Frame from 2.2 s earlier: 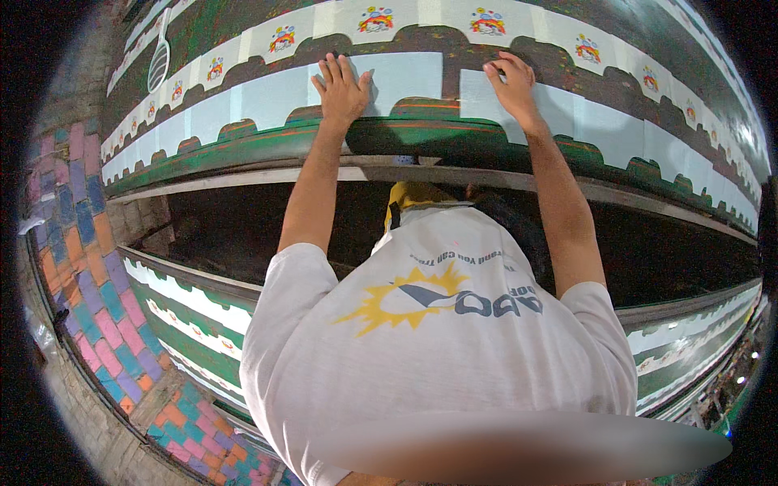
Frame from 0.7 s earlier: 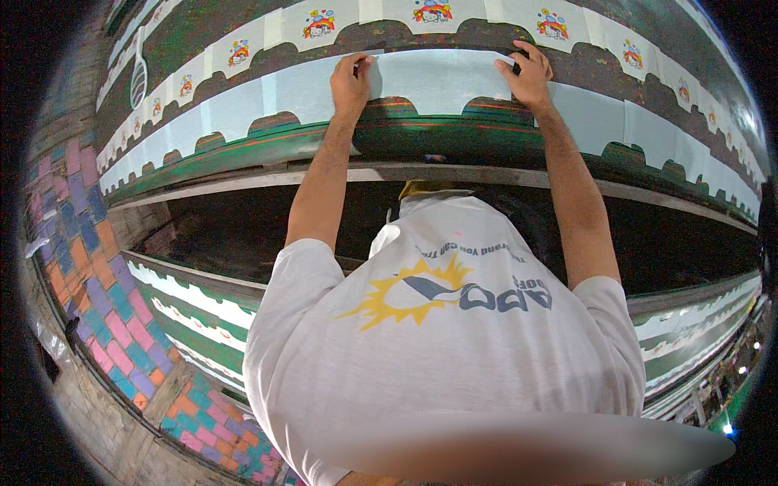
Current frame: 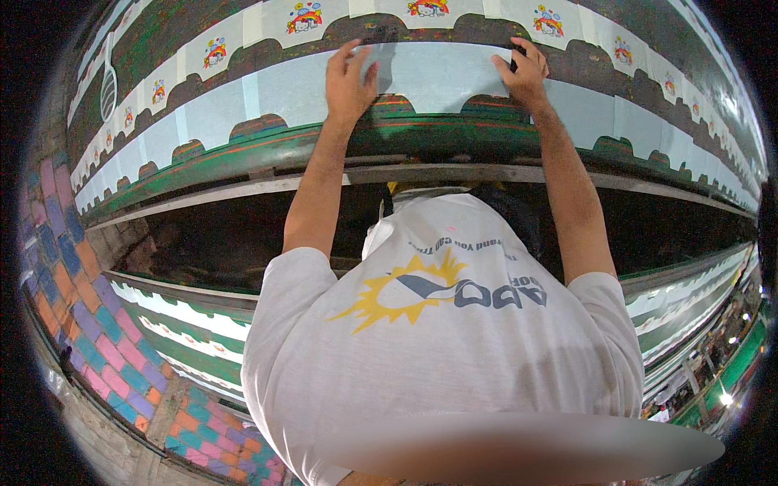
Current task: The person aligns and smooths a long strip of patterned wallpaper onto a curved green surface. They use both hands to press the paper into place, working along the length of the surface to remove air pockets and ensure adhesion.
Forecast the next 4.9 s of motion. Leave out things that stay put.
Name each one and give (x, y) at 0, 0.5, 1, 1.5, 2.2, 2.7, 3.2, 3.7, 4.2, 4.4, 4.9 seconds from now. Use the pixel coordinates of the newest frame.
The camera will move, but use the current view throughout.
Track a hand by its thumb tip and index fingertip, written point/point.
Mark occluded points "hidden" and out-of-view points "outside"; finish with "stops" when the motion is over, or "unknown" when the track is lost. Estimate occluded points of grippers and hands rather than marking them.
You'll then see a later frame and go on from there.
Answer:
light blue fabric cutout: (576, 112) (576, 112) (576, 112) (573, 114) (547, 88) (551, 90) stops
light blue fabric cutout: hidden (642, 132) (642, 132) (642, 132) (642, 132) (642, 132) (642, 132) (642, 132) (640, 130) (639, 133) (625, 114)
left hand: (378, 65)/(370, 45) (411, 66)/(388, 38) (529, 91)/(518, 60) (519, 76)/(520, 67) (482, 51)/(467, 47) (486, 54)/(472, 45) (506, 64)/(497, 40) (605, 109)/(595, 80) (599, 95)/(598, 88) (599, 96)/(599, 90) (575, 75)/(567, 66)
right hand: (494, 60)/(506, 57) (539, 56)/(520, 59) (589, 95)/(588, 80) (585, 98)/(586, 85) (580, 79)/(584, 81) (583, 79)/(590, 82) (599, 81)/(599, 84) (638, 102)/(643, 98) (631, 111)/(635, 98) (632, 111)/(633, 101) (633, 100)/(635, 94)

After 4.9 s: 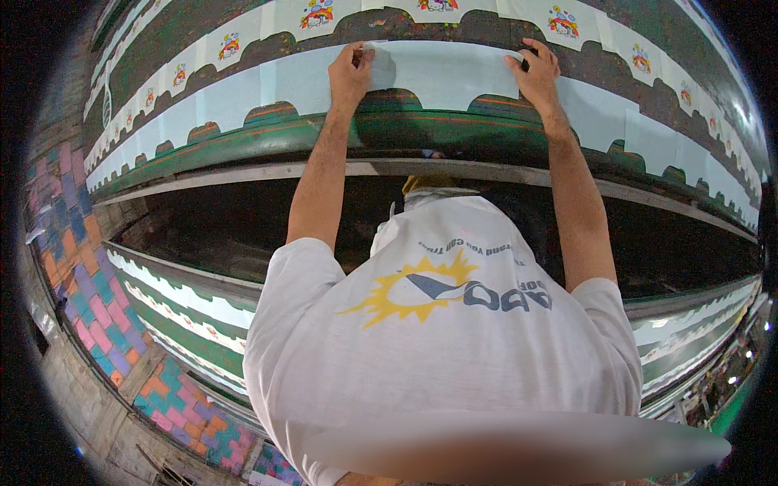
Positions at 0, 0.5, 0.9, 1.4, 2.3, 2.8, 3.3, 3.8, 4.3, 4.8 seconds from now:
light blue fabric cutout: (593, 114) (593, 114) (593, 114) (593, 114) (576, 106) (562, 91) stops
left hand: (372, 52)/(363, 45) (377, 56)/(364, 42) (399, 61)/(384, 38) (525, 86)/(505, 53) (501, 56)/(494, 50) (486, 48)/(477, 45) (489, 47)/(479, 42) (516, 69)/(504, 40) (596, 99)/(583, 70) (614, 101)/(609, 97)
right hand: (505, 60)/(516, 53) (508, 60)/(523, 64) (503, 57)/(515, 60) (564, 82)/(562, 71) (598, 94)/(600, 86) (594, 87)/(600, 88) (596, 85)/(603, 88) (611, 93)/(611, 88) (653, 128)/(655, 114) (650, 124)/(652, 112)

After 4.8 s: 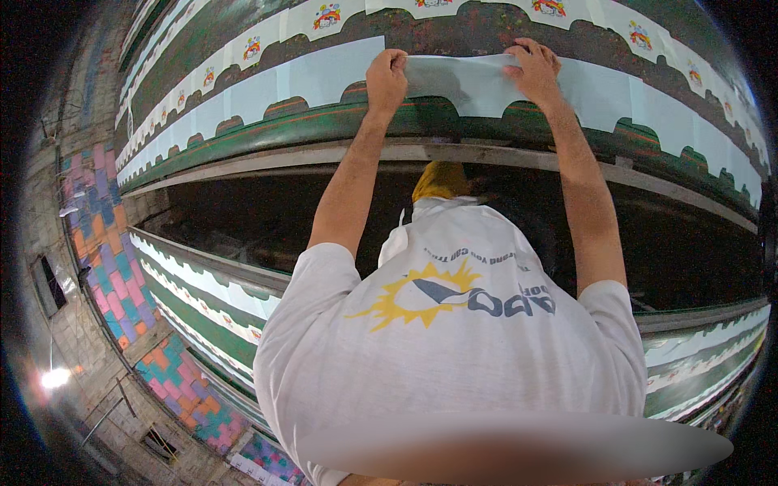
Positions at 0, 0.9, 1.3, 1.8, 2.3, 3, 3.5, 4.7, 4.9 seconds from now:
light blue fabric cutout: (469, 83) (433, 65) stops
light blue fabric cutout: (593, 97) (593, 97) (593, 97) (593, 97) (593, 97) (574, 86) (556, 72) (564, 69) (564, 69)
left hand: (404, 57)/(401, 56) (371, 46)/(364, 45) (373, 41)/(364, 41) (417, 50)/(388, 29) (543, 79)/(532, 53) (495, 46)/(490, 44) (480, 37)/(467, 35) (512, 53)/(500, 28) (507, 54)/(483, 26)
right hand: (510, 67)/(510, 52) (504, 54)/(517, 54) (504, 48)/(519, 51) (525, 53)/(529, 48) (610, 87)/(609, 71) (602, 82)/(605, 70) (597, 68)/(603, 69) (617, 67)/(613, 64) (653, 82)/(650, 78)

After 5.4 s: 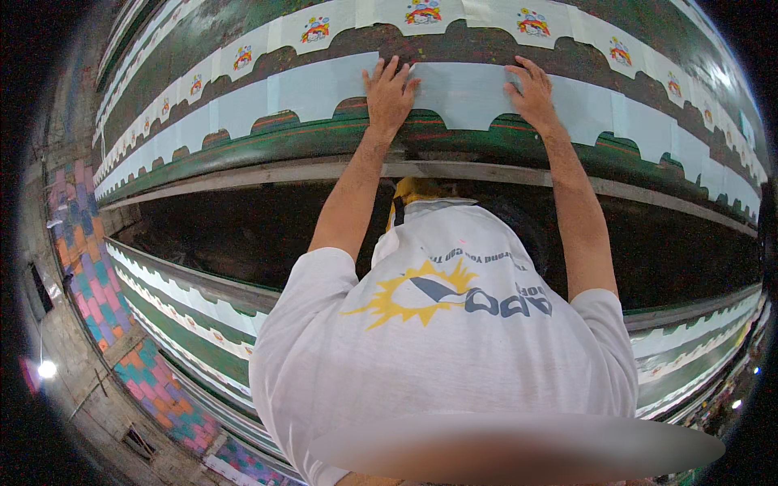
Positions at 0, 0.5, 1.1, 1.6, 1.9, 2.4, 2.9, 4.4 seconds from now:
light blue fabric cutout: (464, 95) (450, 91) (433, 78) stops
light blue fabric cutout: (581, 112) (581, 112) (581, 112) (581, 112) (581, 112) (581, 112) (578, 112) (557, 91)
left hand: (416, 80)/(405, 65) (386, 64)/(377, 63) (374, 61)/(362, 60) (371, 62)/(356, 56) (394, 67)/(375, 48) (517, 87)/(495, 57) (503, 88)/(509, 81) (478, 79)/(473, 63)
right hand: (508, 86)/(508, 67) (508, 83)/(509, 72) (505, 72)/(514, 71) (504, 70)/(514, 69) (518, 63)/(518, 64) (594, 104)/(597, 89) (589, 101)/(593, 84) (595, 87)/(601, 91)

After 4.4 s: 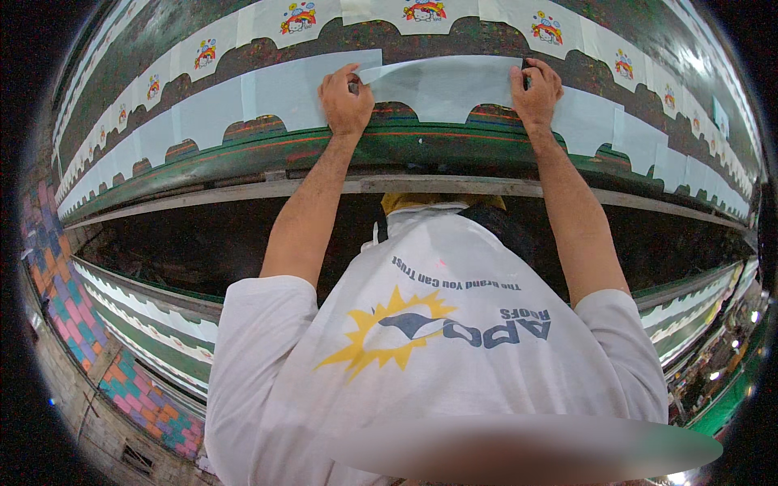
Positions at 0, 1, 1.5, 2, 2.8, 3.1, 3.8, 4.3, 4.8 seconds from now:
light blue fabric cutout: (440, 87) (448, 85) (482, 89) (482, 89) (482, 89) (482, 89) (482, 89) (482, 89) hidden
light blue fabric cutout: (581, 122) (581, 122) (581, 122) (596, 127) (576, 107) stops
left hand: (363, 79)/(355, 63) (385, 78)/(370, 52) (430, 69)/(406, 40) (500, 95)/(507, 85) (485, 69)/(467, 57) (488, 69)/(470, 58) (496, 75)/(481, 57) (542, 87)/(521, 51) (597, 113)/(590, 101)
right hand: (514, 71)/(522, 75) (514, 67)/(520, 73) (567, 77)/(563, 73) (597, 109)/(601, 91) (589, 95)/(591, 95) (592, 96)/(595, 99) (622, 89)/(609, 87) (649, 128)/(655, 121) (643, 134)/(648, 118)

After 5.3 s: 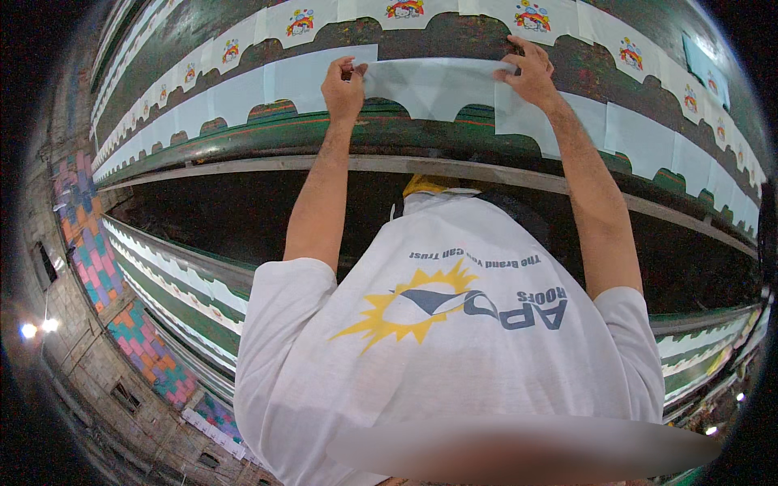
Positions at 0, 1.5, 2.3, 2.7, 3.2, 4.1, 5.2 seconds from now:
light blue fabric cutout: (430, 86) (425, 74) (412, 71) stops
light blue fabric cutout: (550, 122) (550, 122) (571, 129) (564, 119) (550, 92) (546, 88) (539, 88)
light blue fabric cutout: hidden (646, 142) (646, 142) (646, 142) (646, 142) (646, 142) (629, 137)
left hand: (364, 65)/(351, 60) (367, 47)/(350, 39) (491, 86)/(484, 75) (475, 67)/(468, 60) (465, 51)/(450, 49) (474, 45)/(459, 40) (596, 109)/(592, 100)
right hand: (500, 73)/(504, 66) (504, 55)/(515, 58) (592, 113)/(593, 90) (584, 103)/(584, 95) (585, 81)/(591, 77) (589, 82)/(599, 82) (650, 135)/(655, 114)

